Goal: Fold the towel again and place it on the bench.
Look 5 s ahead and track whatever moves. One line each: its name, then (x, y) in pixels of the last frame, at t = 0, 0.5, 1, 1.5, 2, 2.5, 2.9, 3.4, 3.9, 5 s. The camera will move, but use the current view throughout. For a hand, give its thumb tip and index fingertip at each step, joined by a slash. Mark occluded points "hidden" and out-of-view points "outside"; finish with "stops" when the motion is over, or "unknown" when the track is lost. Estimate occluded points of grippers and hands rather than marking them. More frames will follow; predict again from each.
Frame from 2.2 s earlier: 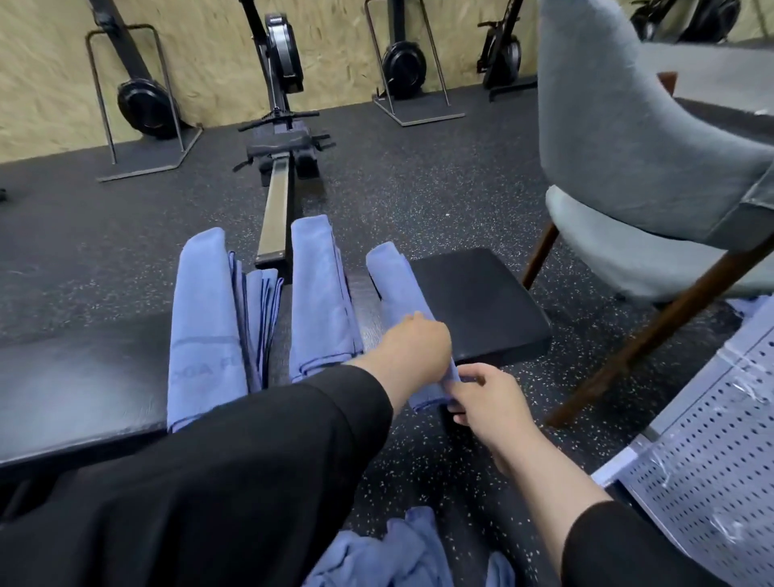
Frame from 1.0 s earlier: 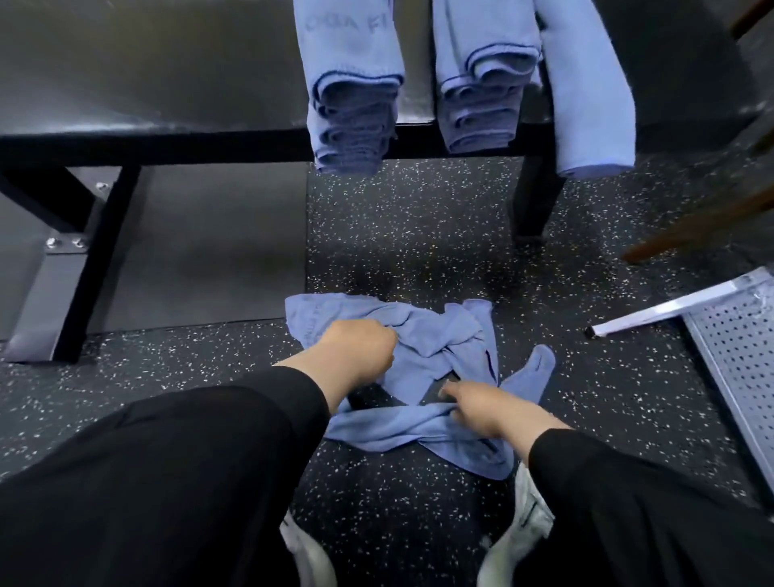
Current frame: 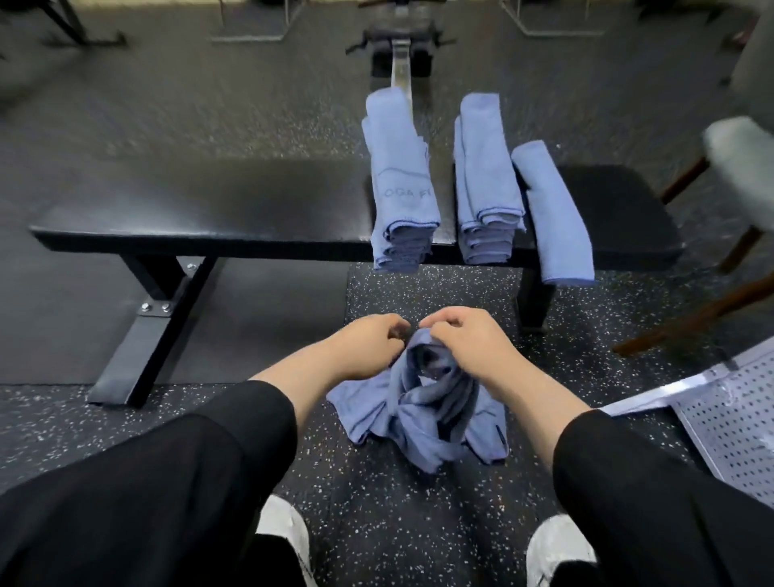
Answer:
blue towel with large Yoga Fitness logo: (432, 390) (432, 350) (388, 331) (411, 305) (441, 284) (422, 329) (420, 285) (451, 311) (429, 276) (405, 283)
left hand: (397, 341)/(409, 330) (386, 273)/(384, 288) (405, 256)/(399, 263) (331, 226)/(323, 246) (409, 211)/(396, 242) (427, 209)/(408, 242) (339, 166)/(326, 210) (441, 228)/(428, 218) (363, 189)/(355, 220) (363, 213)/(357, 236)
right hand: (434, 331)/(420, 331) (472, 239)/(453, 236) (419, 261)/(422, 279) (472, 233)/(464, 250) (448, 245)/(442, 258) (429, 265)/(442, 277) (445, 249)/(450, 261) (448, 245)/(431, 249) (451, 250)/(466, 270) (439, 254)/(438, 263)

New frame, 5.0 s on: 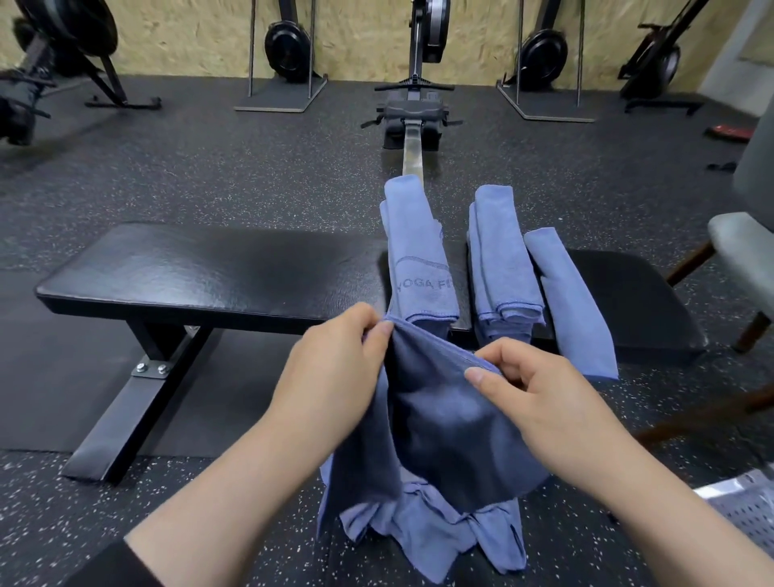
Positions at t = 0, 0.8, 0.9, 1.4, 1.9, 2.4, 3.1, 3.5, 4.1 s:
blue towel with large Yoga Fitness logo: (435, 418) (407, 418) (421, 401) (427, 452) (432, 434) (466, 402) (430, 463) (464, 454) (476, 412)
left hand: (386, 319)/(378, 341) (425, 359)/(412, 332) (427, 371)/(411, 327) (379, 327)/(362, 350) (409, 332)/(372, 377) (480, 405)/(471, 427) (408, 369)/(440, 376) (434, 414)/(429, 428) (301, 399)/(331, 406)
right hand: (467, 370)/(465, 379) (482, 348)/(506, 387) (486, 348)/(513, 391) (469, 365)/(483, 403) (462, 379)/(448, 414) (474, 356)/(449, 383) (467, 389)/(436, 381) (505, 375)/(478, 387) (610, 357)/(573, 362)

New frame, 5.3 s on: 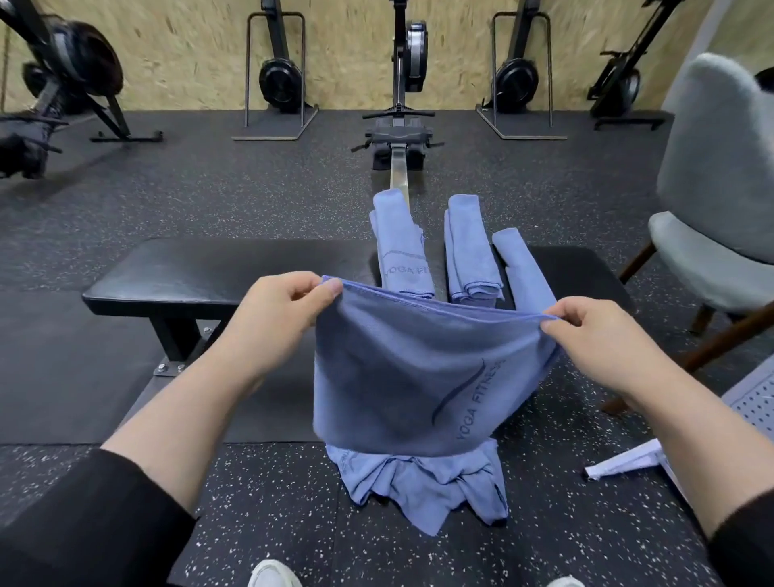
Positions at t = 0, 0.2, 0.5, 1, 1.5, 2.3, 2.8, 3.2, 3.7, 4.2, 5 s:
blue towel with large Yoga Fitness logo: (423, 369) (399, 391) (389, 410) (432, 365) (429, 343) (422, 362) (436, 297) (443, 346) (426, 346) (428, 372) (434, 335)
left hand: (338, 279)/(313, 313) (386, 280)/(360, 310) (464, 315)/(430, 330) (385, 379)/(358, 382) (320, 313)/(317, 330) (398, 303)/(380, 329) (455, 315)/(472, 313) (426, 325)/(431, 313) (389, 321)/(375, 325) (398, 310)/(395, 285) (422, 288)/(438, 288)
right hand: (547, 321)/(540, 333) (509, 370)/(503, 355) (429, 353)/(419, 345) (488, 278)/(481, 291) (549, 292)/(539, 305) (464, 318)/(448, 328) (456, 285)/(451, 301) (459, 306)/(439, 308) (478, 307)/(462, 311) (480, 303)/(469, 307) (438, 294)/(430, 281)

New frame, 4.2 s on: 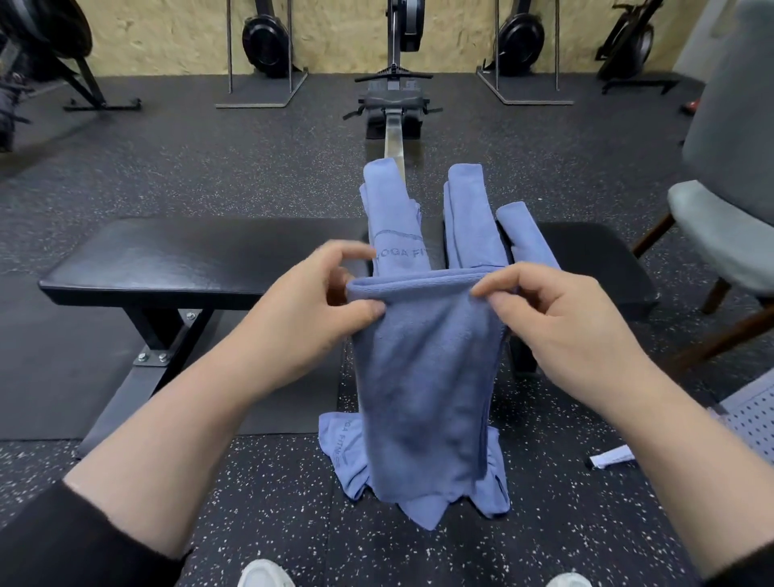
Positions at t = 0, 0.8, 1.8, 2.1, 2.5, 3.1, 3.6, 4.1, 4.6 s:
blue towel with large Yoga Fitness logo: (426, 385) (433, 337) (423, 347) (435, 299) (478, 226) (486, 204) (487, 217) (480, 218) (478, 217)
left hand: (388, 309)/(384, 277) (418, 280)/(437, 278) (434, 277)/(431, 276) (437, 188)/(447, 192) (468, 76)/(469, 97) (472, 132)/(478, 126) (484, 204)/(486, 202) (479, 177)/(476, 174) (485, 186)/(477, 184)
right hand: (489, 298)/(476, 304) (438, 287)/(428, 270) (446, 293)/(450, 267) (431, 305)/(432, 289) (487, 274)/(479, 279) (502, 250)/(517, 227) (488, 247)/(497, 223) (482, 251)/(478, 240) (489, 251)/(476, 241)

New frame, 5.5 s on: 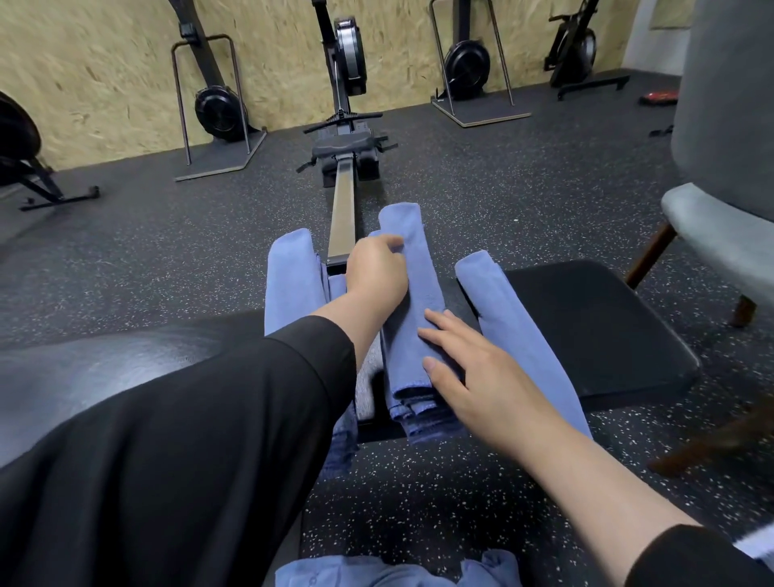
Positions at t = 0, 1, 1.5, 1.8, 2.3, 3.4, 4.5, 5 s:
blue towel with small logo: (447, 576) (447, 576) (447, 576) (447, 576) outside outside hidden outside
left hand: (390, 257)/(401, 244) (407, 246)/(402, 243) (362, 317)/(373, 317) outside outside outside (178, 544)/outside (189, 516)/(216, 559)
right hand: (427, 356)/(418, 322) (425, 342)/(418, 319) (405, 387)/(432, 417) outside outside (342, 567)/(335, 584) outside outside

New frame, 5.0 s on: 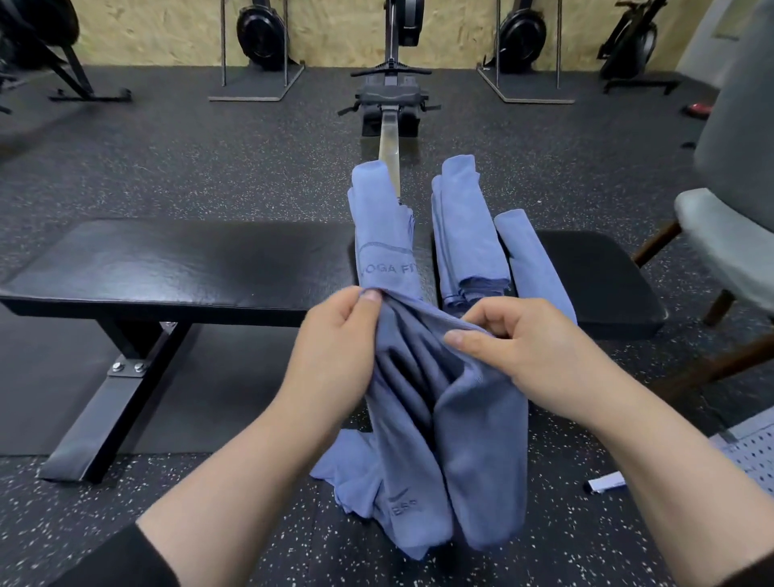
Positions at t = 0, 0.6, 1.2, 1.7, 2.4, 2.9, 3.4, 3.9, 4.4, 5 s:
blue towel with small logo: (441, 405) (443, 369) (393, 379) (414, 396) (420, 384) (407, 410) (417, 407) (422, 402) (418, 397) (397, 411)
left hand: (373, 287)/(374, 321) (411, 324)/(411, 299) (352, 287)/(358, 322) (377, 325)/(402, 284) (347, 343)/(367, 324) (395, 328)/(409, 341) (351, 353)/(364, 348) (394, 321)/(391, 347) (350, 311)/(330, 344) (366, 313)/(340, 348)
right hand: (449, 337)/(461, 352) (450, 323)/(450, 342) (444, 320)/(469, 344) (447, 301)/(428, 292) (456, 297)/(452, 314) (411, 360)/(404, 307) (426, 322)/(439, 350) (408, 352)/(395, 305) (440, 326)/(439, 343) (445, 330)/(438, 337)

